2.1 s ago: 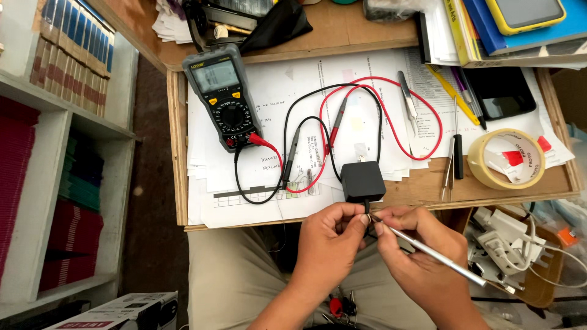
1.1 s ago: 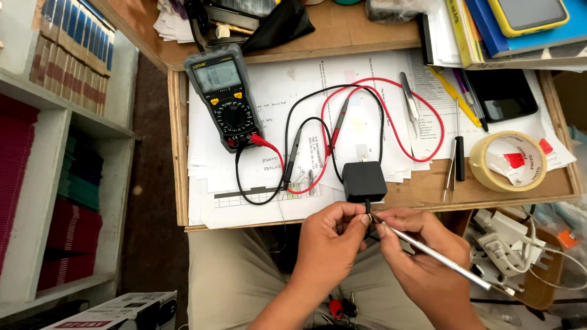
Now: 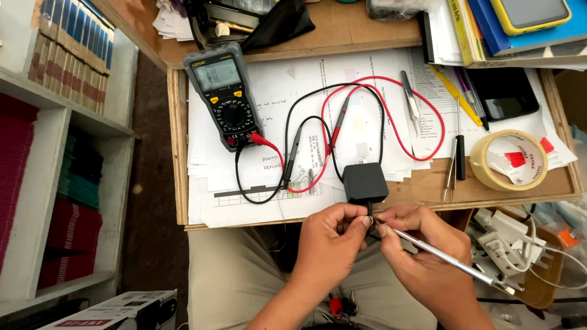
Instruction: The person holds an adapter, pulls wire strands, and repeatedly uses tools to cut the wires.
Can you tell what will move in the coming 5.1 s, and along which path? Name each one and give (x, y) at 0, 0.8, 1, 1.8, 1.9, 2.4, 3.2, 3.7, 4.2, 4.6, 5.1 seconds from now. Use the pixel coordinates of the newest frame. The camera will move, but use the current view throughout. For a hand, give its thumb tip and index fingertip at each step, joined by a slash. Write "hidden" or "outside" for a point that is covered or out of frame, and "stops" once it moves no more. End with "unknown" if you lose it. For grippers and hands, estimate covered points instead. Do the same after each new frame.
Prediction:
black power adapter with cable: (365, 183) (364, 180) (364, 181) (364, 180) (364, 180) (366, 181) (368, 159) stops
silver craft knife: (434, 251) (433, 249) (433, 250) (434, 240) (426, 237) (423, 236) (458, 234) (433, 223) (412, 232) (429, 218) (413, 231)
left hand: (366, 220)/(371, 220) (365, 217)/(368, 217) (364, 217)/(368, 217) (365, 217)/(369, 216) (365, 216)/(369, 215) (366, 219)/(374, 223) (369, 210)/(368, 188) (354, 177)/(379, 167) (360, 175)/(373, 162) (364, 184)/(363, 137) (365, 181)/(368, 141)
right hand: (386, 228)/(392, 230) (383, 225)/(391, 224) (383, 226)/(391, 224) (394, 218)/(386, 210) (389, 215)/(380, 208) (383, 211)/(379, 211) (420, 204)/(418, 195) (397, 203)/(400, 190) (386, 203)/(391, 198) (396, 198)/(402, 191) (386, 201)/(393, 202)

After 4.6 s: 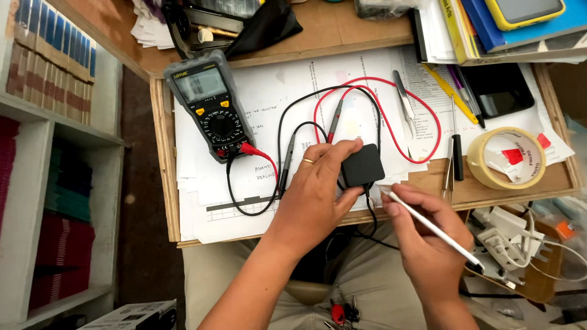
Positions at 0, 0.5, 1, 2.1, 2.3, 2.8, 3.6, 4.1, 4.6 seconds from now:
silver craft knife: (429, 225) (413, 240) (405, 239) (411, 237) (412, 236) (409, 237) (406, 242) (400, 245) (403, 246)
left hand: (360, 191)/(357, 144) (362, 189)/(363, 148) (361, 188)/(363, 147) (361, 183)/(369, 162) stops
right hand: (394, 205)/(399, 198) (384, 209)/(391, 210) (381, 209)/(387, 211) (385, 209)/(388, 211) (386, 209)/(390, 212) (385, 209)/(387, 211) (383, 211)/(386, 218) (380, 213)/(385, 222) (380, 214)/(386, 224)

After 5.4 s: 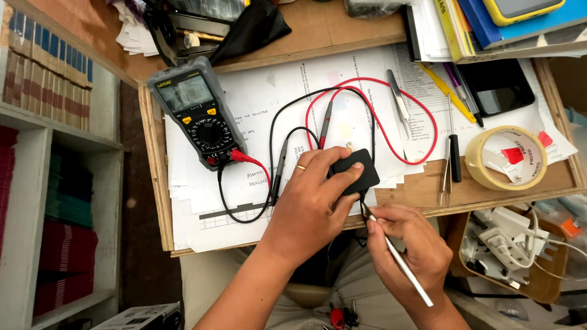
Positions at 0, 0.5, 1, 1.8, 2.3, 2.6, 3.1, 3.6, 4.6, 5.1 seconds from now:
black power adapter with cable: (357, 171) (358, 172) (361, 175) (362, 173) (373, 173) (373, 177) (375, 178) (372, 182) (350, 202) (350, 203)
silver craft knife: (396, 254) (428, 249) (435, 221) (403, 135) (412, 130) stops
left hand: (352, 188)/(360, 169) (356, 189)/(361, 167) (349, 211)/(356, 203) (358, 207)/(367, 209) (366, 207)/(374, 215) (369, 212)/(369, 220) (368, 214)/(369, 220) (371, 221)/(372, 223) (343, 239)/(345, 241) (344, 239)/(344, 238)
right hand: (374, 220)/(380, 234) (397, 221)/(402, 223) (428, 206)/(417, 189) (420, 134)/(388, 114) (396, 211)/(386, 203) (392, 212)/(380, 209) (393, 211)/(382, 210) (385, 217)/(375, 215) (360, 239)/(357, 239) (359, 240)/(355, 241)

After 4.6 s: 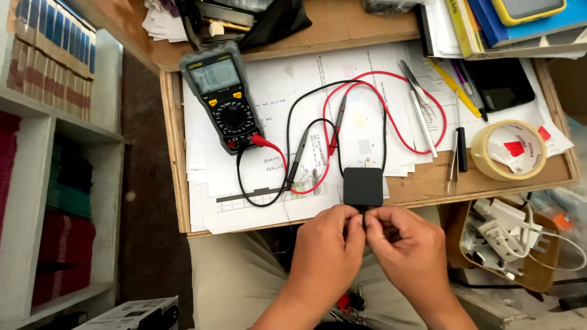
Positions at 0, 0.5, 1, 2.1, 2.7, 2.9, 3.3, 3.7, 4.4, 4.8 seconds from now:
left hand: (357, 221)/(357, 224) (358, 221)/(356, 221) (355, 225)/(360, 234) (357, 223)/(362, 229) (354, 226)/(359, 235) (355, 229)/(358, 236) (356, 228)/(359, 236) (358, 222)/(361, 222) (360, 224)/(365, 219) (360, 218)/(367, 217)
right hand: (373, 222)/(369, 222) (371, 222)/(368, 224) (370, 223)/(366, 231) (374, 235)/(369, 216) (373, 227)/(369, 221) (372, 227)/(371, 221) (375, 223)/(375, 225) (378, 221)/(374, 219) (385, 218)/(378, 216) (383, 212)/(381, 201)

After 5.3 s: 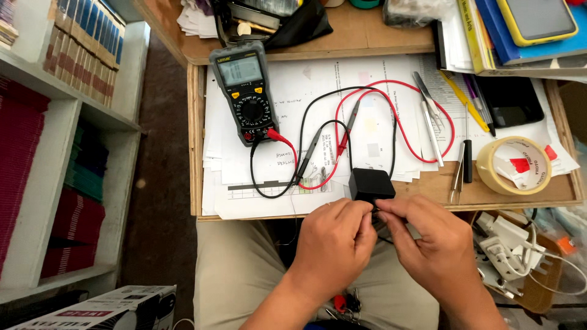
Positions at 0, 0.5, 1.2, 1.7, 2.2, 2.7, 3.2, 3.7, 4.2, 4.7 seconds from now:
left hand: (365, 216)/(366, 220) (363, 220)/(359, 225) (362, 214)/(368, 213) (360, 210)/(366, 207) (365, 218)/(371, 218) (374, 215)/(378, 222) (364, 218)/(369, 224) (355, 225)/(359, 224) (354, 231)/(356, 230) (351, 231)/(355, 233)
right hand: (387, 213)/(381, 205) (384, 212)/(380, 207) (389, 212)/(386, 210) (392, 211)/(382, 204) (386, 213)/(383, 219) (396, 208)/(387, 217) (380, 224)/(375, 223) (370, 221)/(367, 224) (365, 224)/(362, 228) (364, 224)/(360, 227)

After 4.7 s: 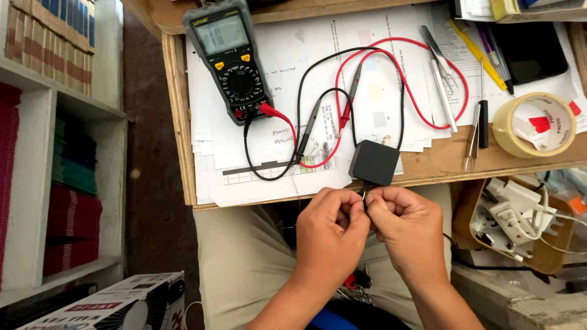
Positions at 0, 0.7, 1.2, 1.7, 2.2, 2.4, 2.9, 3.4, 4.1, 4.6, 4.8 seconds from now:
left hand: (358, 208)/(361, 210) (358, 206)/(363, 208) (362, 204)/(364, 204) (361, 205)/(368, 206) (360, 204)/(365, 203) (360, 203)/(365, 206) (361, 203)/(363, 206) (367, 206)/(367, 204) (368, 204)/(370, 203) (373, 199)/(374, 200) (374, 197)/(373, 198)
right hand: (370, 199)/(366, 202) (370, 197)/(363, 202) (373, 197)/(367, 202) (373, 197)/(367, 200) (371, 199)/(363, 204) (372, 200)/(364, 204) (374, 200)/(366, 203) (375, 200)/(365, 202) (376, 201)/(368, 205) (379, 195)/(372, 203) (381, 194)/(372, 196)

